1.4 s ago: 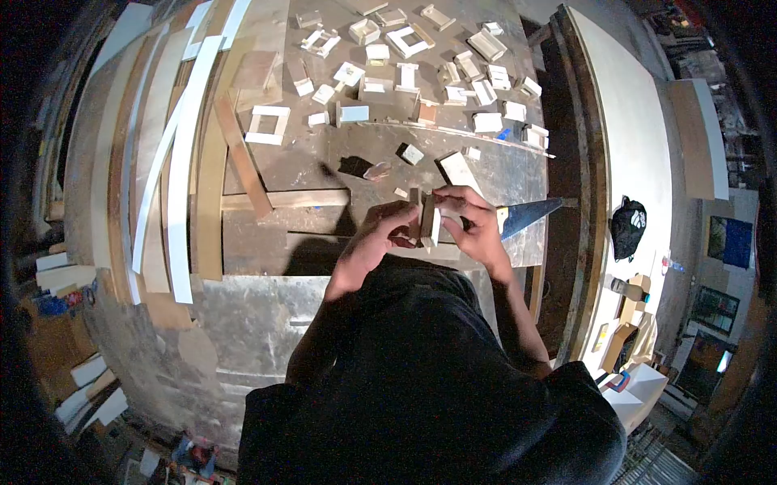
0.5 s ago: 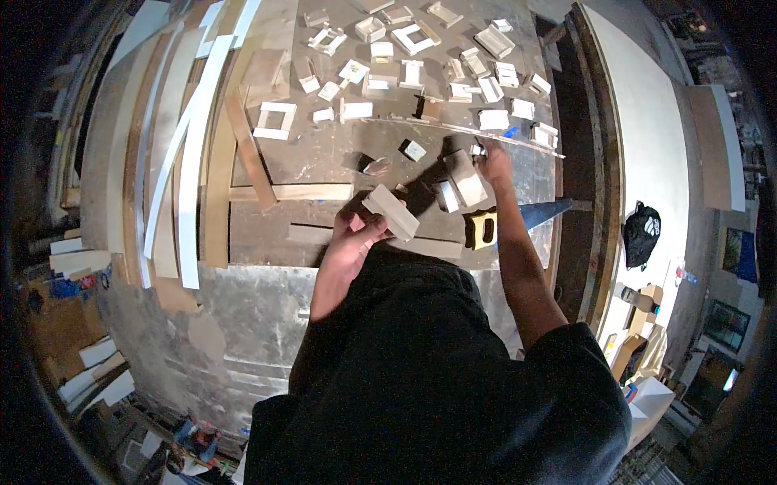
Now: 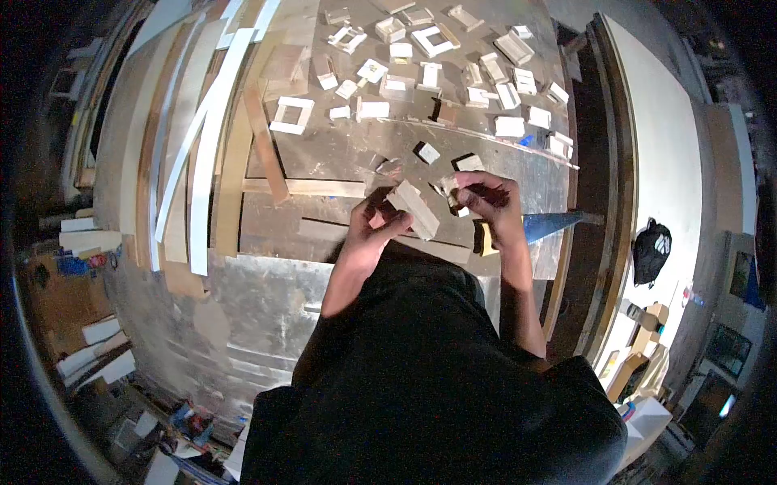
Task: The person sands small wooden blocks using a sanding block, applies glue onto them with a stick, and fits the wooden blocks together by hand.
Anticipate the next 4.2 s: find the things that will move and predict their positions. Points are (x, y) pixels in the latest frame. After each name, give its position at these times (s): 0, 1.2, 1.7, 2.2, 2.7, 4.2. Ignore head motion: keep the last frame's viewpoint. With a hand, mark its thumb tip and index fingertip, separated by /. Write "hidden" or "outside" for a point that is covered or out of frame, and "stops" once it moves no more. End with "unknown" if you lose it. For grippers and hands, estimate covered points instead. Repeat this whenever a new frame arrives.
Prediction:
rectangular plywood block: (413, 210) (435, 233) (439, 236) (447, 236) (447, 235) (445, 250)
small white-faced square block: (449, 184) (453, 288) (463, 296) (459, 287) (456, 291) (507, 304)
left hand: (408, 219)/(403, 189) (429, 238)/(450, 231) (436, 240)/(455, 236) (451, 267)/(447, 226) (451, 269)/(441, 223) (451, 283)/(454, 229)
right hand: (460, 196)/(457, 181) (466, 254)/(467, 225) (474, 256)/(473, 230) (481, 247)/(477, 229) (479, 257)/(475, 235) (485, 282)/(495, 246)

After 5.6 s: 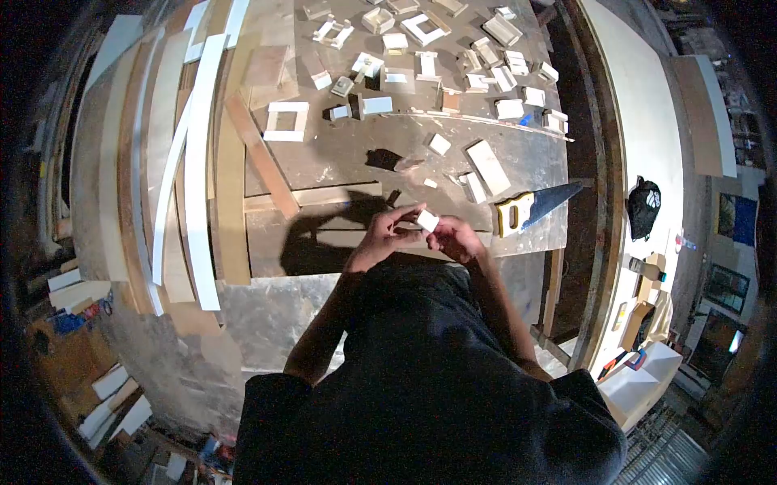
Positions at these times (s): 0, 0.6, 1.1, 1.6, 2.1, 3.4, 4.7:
rectangular plywood block: (391, 201) (391, 201) (391, 201) (377, 193) (389, 205) (400, 255) (354, 295)
small white-faced square block: (427, 221) (390, 203) (393, 195) (405, 194) hidden hidden hidden
long flat sanding block: (488, 167) (488, 167) (488, 167) (488, 167) (488, 167) (446, 248) (410, 270)
left hand: (421, 234)/(422, 205) (397, 209)/(393, 194) (401, 199)/(399, 185) (381, 213)/(372, 189) (376, 200)/(393, 192) (397, 269)/(402, 269) (341, 318)/(361, 316)
right hand: (440, 217)/(426, 226) (417, 163)/(429, 175) (422, 160)/(429, 166) (414, 214)/(422, 196) (463, 175)/(469, 170) (486, 310)/(448, 233) (433, 328)/(442, 236)

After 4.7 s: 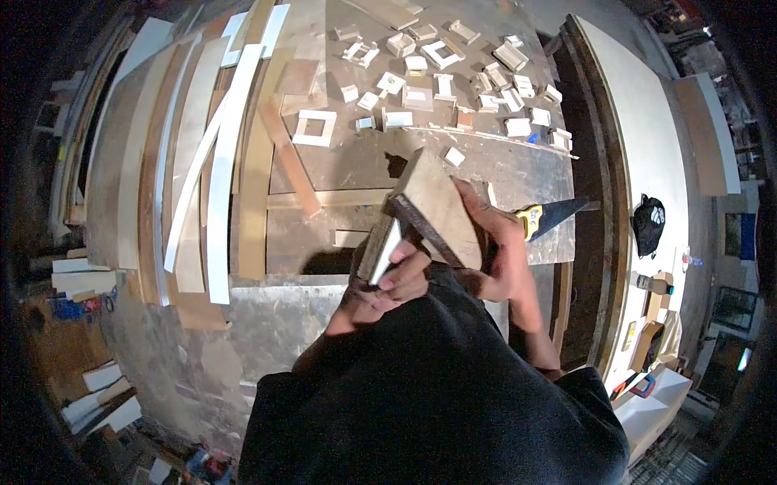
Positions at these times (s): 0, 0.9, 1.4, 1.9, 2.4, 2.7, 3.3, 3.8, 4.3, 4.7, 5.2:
rectangular plywood block: (381, 247) (436, 262) (431, 242) (411, 219) (424, 224) (419, 219) (410, 231) (366, 188) (389, 185) (383, 196) (395, 199)
long flat sanding block: (437, 212) (462, 215) (480, 233) (473, 220) (461, 205) (455, 202) (455, 192) (458, 187) (436, 189) (434, 194) (429, 210)
left hand: (373, 249)/(391, 251) (421, 250)/(436, 268) (436, 250)/(421, 236) (400, 199)/(417, 214) (412, 215)/(410, 218) (411, 218)/(406, 210) (400, 221)/(406, 229) (355, 191)/(365, 168) (391, 204)/(393, 181) (399, 217)/(387, 179) (402, 214)/(391, 198)
right hand: (457, 272)/(464, 184) (499, 291)/(474, 211) (520, 287)/(488, 228) (497, 272)/(481, 214) (479, 253)/(471, 182) (478, 254)/(466, 195) (471, 233)/(470, 182) (454, 225)/(470, 174) (441, 231)/(452, 165) (440, 248)/(452, 177) (443, 245)/(428, 195)

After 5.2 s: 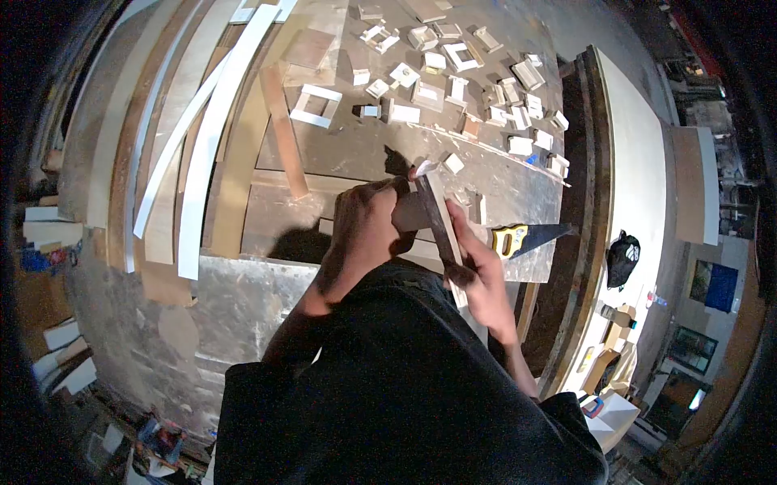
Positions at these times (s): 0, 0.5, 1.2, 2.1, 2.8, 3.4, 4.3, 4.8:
rectangular plywood block: (410, 211) (391, 189) (423, 210) (421, 233) (403, 257) (393, 271) (421, 279) (432, 284)
long flat sanding block: (441, 227) (428, 222) (456, 220) (484, 211) (479, 325) (444, 322) (488, 327) (495, 320)
left hand: (416, 228)/(407, 210) (395, 196)/(390, 176) (409, 220)/(404, 200) (411, 244)/(410, 220) (411, 268)/(432, 234) (411, 259)/(421, 248) (435, 295)/(430, 285) (441, 299)/(437, 285)
right hand: (454, 269)/(446, 214) (447, 250)/(446, 187) (468, 256)/(466, 200) (489, 244)/(490, 195) (471, 239)/(466, 232) (445, 263)/(444, 250) (463, 274)/(464, 277) (467, 275)/(461, 282)

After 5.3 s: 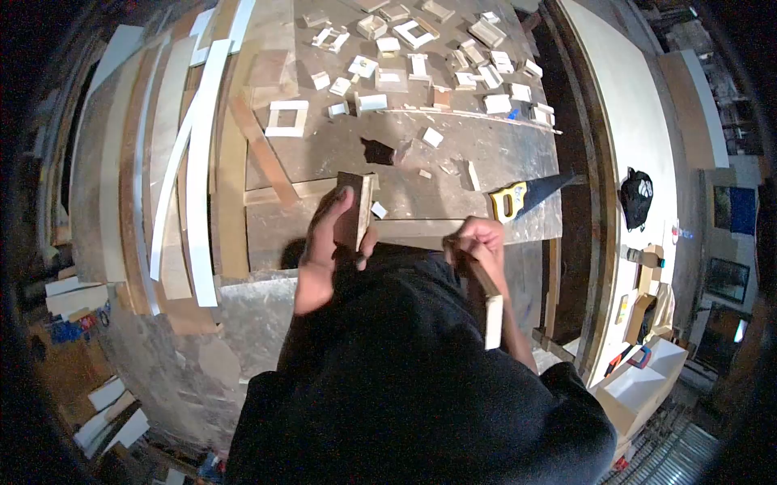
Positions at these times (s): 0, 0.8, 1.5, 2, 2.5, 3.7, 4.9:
rectangular plywood block: (354, 210) (372, 199) (395, 202) (373, 201) (378, 205) (400, 222) (396, 221)
long flat sanding block: (488, 297) (466, 205) (438, 198) (436, 183) (460, 188) (443, 211) (456, 194)
left hand: (345, 193)/(372, 206) (349, 178)/(382, 180) (406, 216)/(393, 194) (399, 206)/(384, 191) (391, 207)/(375, 188) (409, 240)/(406, 222) (409, 227)/(398, 209)
right hand: (461, 240)/(461, 251) (505, 212)/(455, 190) (444, 247)/(440, 172) (441, 237)/(442, 165) (456, 220)/(459, 167) (464, 277)/(445, 190) (465, 244)/(453, 171)

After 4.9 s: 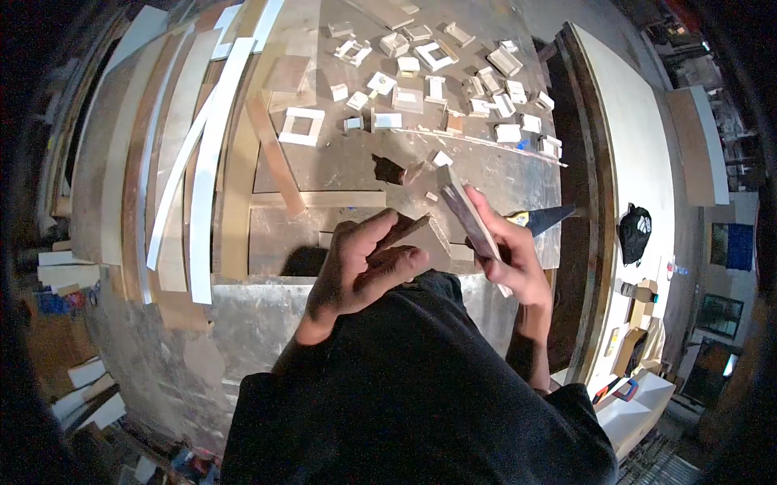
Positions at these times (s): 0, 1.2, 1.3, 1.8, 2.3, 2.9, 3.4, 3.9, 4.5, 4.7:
rectangular plywood block: (413, 242) (413, 269) (408, 267) (401, 254) (381, 239) (363, 224) (387, 266) (377, 236) (380, 224) (384, 219)
long flat sanding block: (470, 222) (441, 237) (467, 231) (468, 238) (460, 233) (445, 234) (448, 196) (425, 257) (451, 239) (414, 220)
left hand: (426, 251)/(416, 231) (428, 281)/(413, 256) (429, 276)/(413, 251) (418, 266)/(398, 247) (402, 247)/(379, 224) (342, 214)/(362, 194) (362, 228)/(403, 251) (410, 265)/(389, 233) (394, 234)/(377, 199) (404, 239)/(390, 205)
right hand: (474, 270)/(468, 200) (450, 286)/(451, 227) (461, 279)/(462, 221) (465, 303)/(477, 222) (459, 301)/(473, 215) (446, 302)/(457, 214) (435, 240)/(457, 172) (435, 319)/(438, 232) (448, 301)/(453, 223) (419, 282)/(425, 203)

